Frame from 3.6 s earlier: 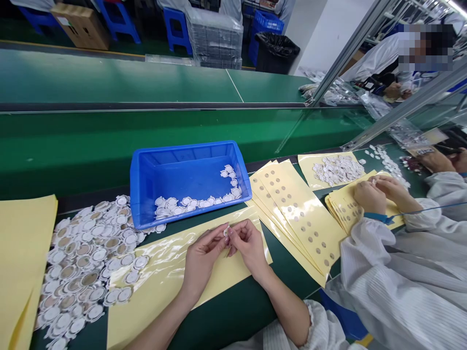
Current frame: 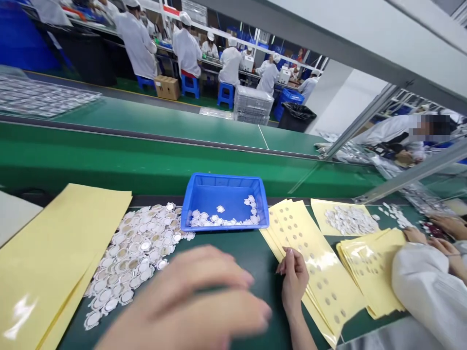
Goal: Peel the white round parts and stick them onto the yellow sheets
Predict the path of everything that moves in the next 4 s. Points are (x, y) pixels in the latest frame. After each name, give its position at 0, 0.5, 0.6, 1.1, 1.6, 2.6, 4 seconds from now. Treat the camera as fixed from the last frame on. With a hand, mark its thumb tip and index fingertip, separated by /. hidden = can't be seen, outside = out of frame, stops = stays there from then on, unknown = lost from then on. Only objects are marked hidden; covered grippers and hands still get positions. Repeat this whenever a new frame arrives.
yellow sheet with round stickers: (320, 261) (317, 257) (319, 257) (343, 237) (261, 280) stops
right hand: (290, 252)/(283, 251) (314, 241)/(320, 235) (313, 240)/(320, 232) (350, 233)/(355, 233) (276, 296)/(271, 297) (218, 255)/(215, 249) (218, 251)/(221, 255)

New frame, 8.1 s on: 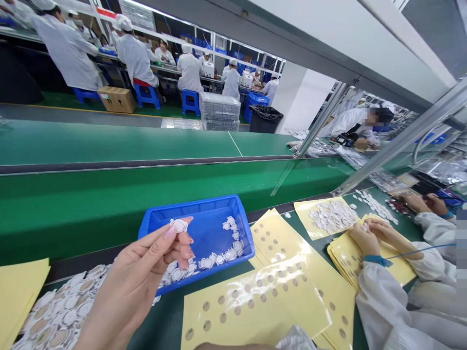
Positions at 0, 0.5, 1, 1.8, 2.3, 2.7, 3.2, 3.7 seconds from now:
white round plastic part: (179, 226) (182, 229) (182, 233) (178, 244) (180, 245) stops
left hand: (183, 228)/(188, 236) (184, 236)/(182, 236) (182, 240)/(180, 240) (173, 246)/(178, 274) (175, 248)/(176, 278) stops

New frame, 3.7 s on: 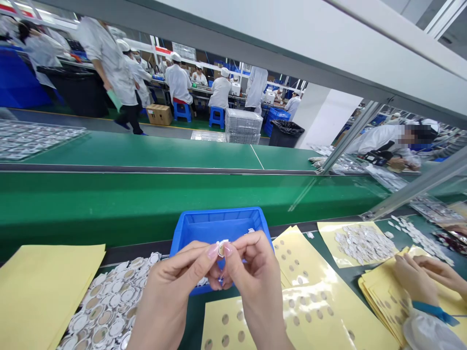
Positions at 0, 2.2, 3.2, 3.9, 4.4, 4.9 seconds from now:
left hand: (221, 249)/(221, 278) outside/(217, 313) outside/(220, 332) outside/(217, 323) (208, 267)/(212, 263) (225, 236)/(217, 240)
right hand: (225, 242)/(231, 253) (313, 328)/outside (215, 348)/outside outside/(224, 349) (228, 328)/(233, 317) unknown

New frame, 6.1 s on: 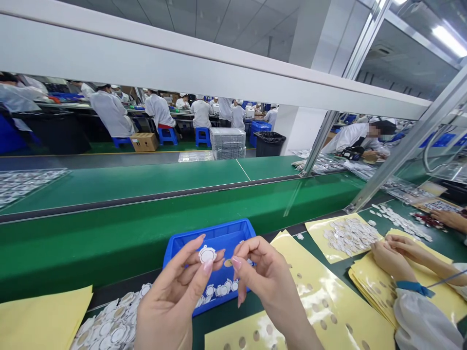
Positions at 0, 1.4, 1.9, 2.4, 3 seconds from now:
white round plastic part: (207, 255) (223, 259) stops
left hand: (211, 263)/(197, 241) (225, 271)/(220, 249) stops

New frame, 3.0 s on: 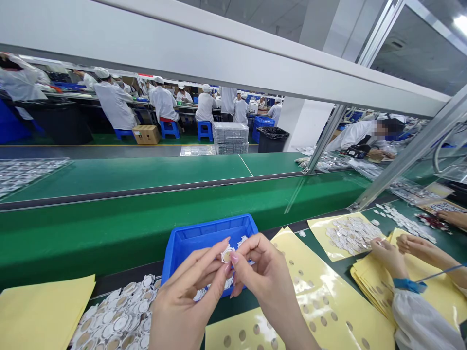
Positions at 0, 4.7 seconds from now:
left hand: (227, 266)/(225, 245) outside/(247, 319)
right hand: (229, 251)/(236, 262) (324, 331)/(291, 322)

